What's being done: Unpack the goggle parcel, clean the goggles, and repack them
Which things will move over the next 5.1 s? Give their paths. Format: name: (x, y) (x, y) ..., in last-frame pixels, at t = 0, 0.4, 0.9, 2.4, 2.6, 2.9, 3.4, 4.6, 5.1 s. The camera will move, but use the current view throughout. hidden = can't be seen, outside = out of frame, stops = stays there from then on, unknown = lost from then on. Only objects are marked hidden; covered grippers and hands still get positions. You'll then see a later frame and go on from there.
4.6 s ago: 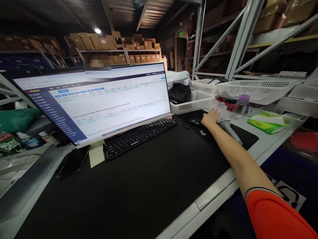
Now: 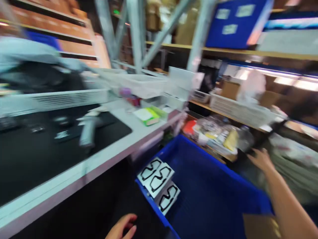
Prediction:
black computer mouse: (63, 122) (63, 122) hidden (70, 125) (69, 125) (64, 124) (65, 122) (66, 124) (63, 124)

